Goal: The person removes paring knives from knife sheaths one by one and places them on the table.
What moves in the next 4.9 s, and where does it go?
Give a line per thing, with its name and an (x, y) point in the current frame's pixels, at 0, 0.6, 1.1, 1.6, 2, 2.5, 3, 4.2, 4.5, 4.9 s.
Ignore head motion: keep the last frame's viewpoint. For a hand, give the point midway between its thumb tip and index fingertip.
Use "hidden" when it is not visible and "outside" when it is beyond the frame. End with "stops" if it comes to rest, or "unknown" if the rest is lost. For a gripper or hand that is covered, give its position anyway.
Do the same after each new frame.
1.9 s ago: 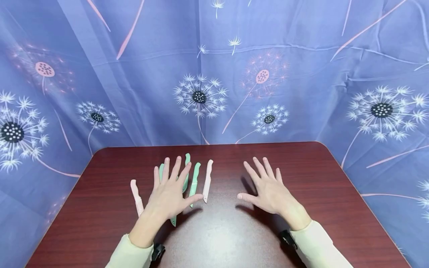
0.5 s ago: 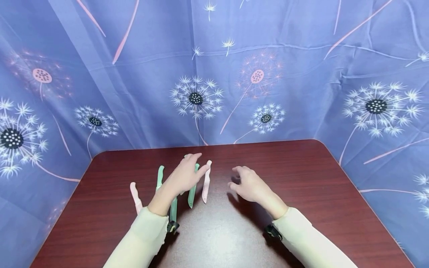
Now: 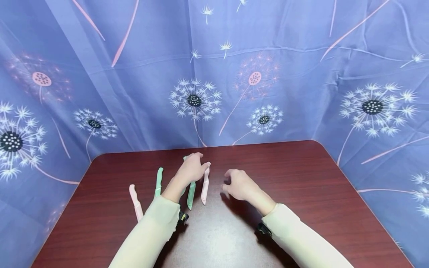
pink paring knife: (206, 179) (207, 178) (206, 179) (212, 176) (214, 172) (215, 170) (217, 169) (216, 168) stops
pink knife sheath: (204, 192) (205, 192) (204, 192) (212, 189) (218, 186) (223, 183) (230, 180) (226, 170) (225, 168) (223, 165)
left hand: (208, 159) (211, 167) (211, 168) (215, 165) (214, 159) (211, 158) (212, 160) (217, 169) (215, 167) (213, 165)
right hand: (226, 181) (222, 184) (220, 184) (218, 182) (218, 183) (221, 181) (228, 179) (229, 171) (228, 169) (227, 165)

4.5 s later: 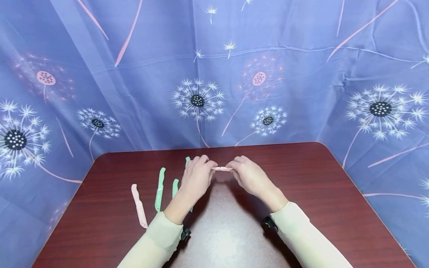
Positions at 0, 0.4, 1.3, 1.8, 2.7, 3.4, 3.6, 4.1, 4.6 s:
left hand: (217, 168) (216, 166) (212, 164) stops

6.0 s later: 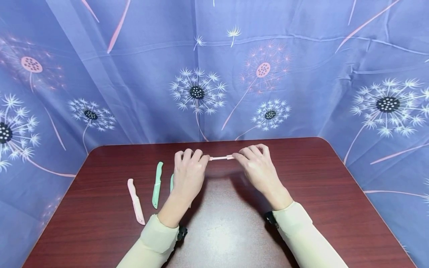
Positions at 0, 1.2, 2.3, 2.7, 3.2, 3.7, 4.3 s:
pink paring knife: (212, 159) (210, 159) (225, 152) (233, 152) (240, 153) (244, 156) (247, 158)
pink knife sheath: (231, 157) (239, 152) (255, 149) (260, 153) (259, 156) (256, 159) (255, 160)
left hand: (210, 157) (207, 157) (225, 154) (235, 155) (243, 156) (247, 158) (249, 160)
right hand: (240, 157) (249, 152) (258, 151) (261, 151) (261, 153) (258, 155) (258, 157)

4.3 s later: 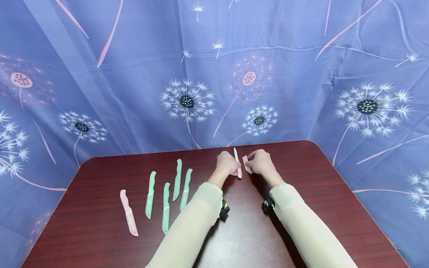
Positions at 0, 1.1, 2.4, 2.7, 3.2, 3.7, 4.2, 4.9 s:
left hand: (241, 165) (238, 163) (213, 159) (203, 161) (193, 168) (193, 175) stops
right hand: (249, 161) (250, 160) (239, 163) (233, 167) (225, 176) (218, 182) (215, 185) (210, 189)

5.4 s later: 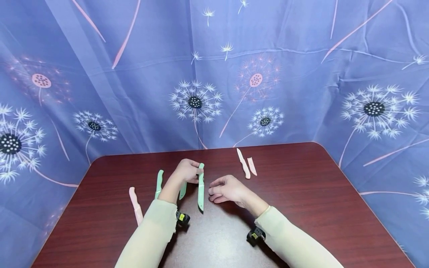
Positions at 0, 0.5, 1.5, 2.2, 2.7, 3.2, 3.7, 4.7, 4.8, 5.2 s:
mint green paring knife: (201, 183) (203, 180) (208, 174) (211, 172) (213, 173) (213, 171) (214, 170) stops
mint green knife sheath: (201, 199) (206, 195) (218, 188) (223, 178) (223, 176) (223, 171) (220, 170) (219, 168) stops
right hand: (211, 191) (208, 189) (216, 184) (224, 178) (228, 178) (228, 172) (227, 170) (229, 168) stops

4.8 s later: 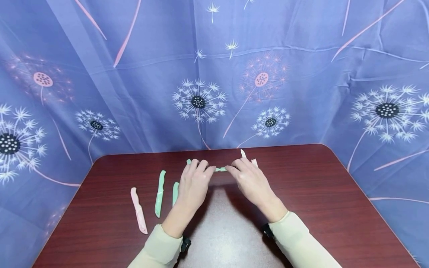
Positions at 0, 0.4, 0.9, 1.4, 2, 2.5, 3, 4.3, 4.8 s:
mint green paring knife: (217, 170) (216, 169) (216, 168) (215, 168) (215, 167) (213, 167) (212, 166) (207, 164) (205, 161)
mint green knife sheath: (223, 170) (225, 169) (226, 168) (227, 167) (228, 167) (229, 166) (230, 166) (235, 162) (237, 160)
left hand: (212, 170) (212, 169) (211, 168) (211, 168) (211, 167) (209, 166) (208, 166) (202, 164) (201, 162)
right hand: (234, 169) (235, 169) (236, 168) (236, 167) (237, 166) (238, 166) (240, 165) (245, 162) (243, 162)

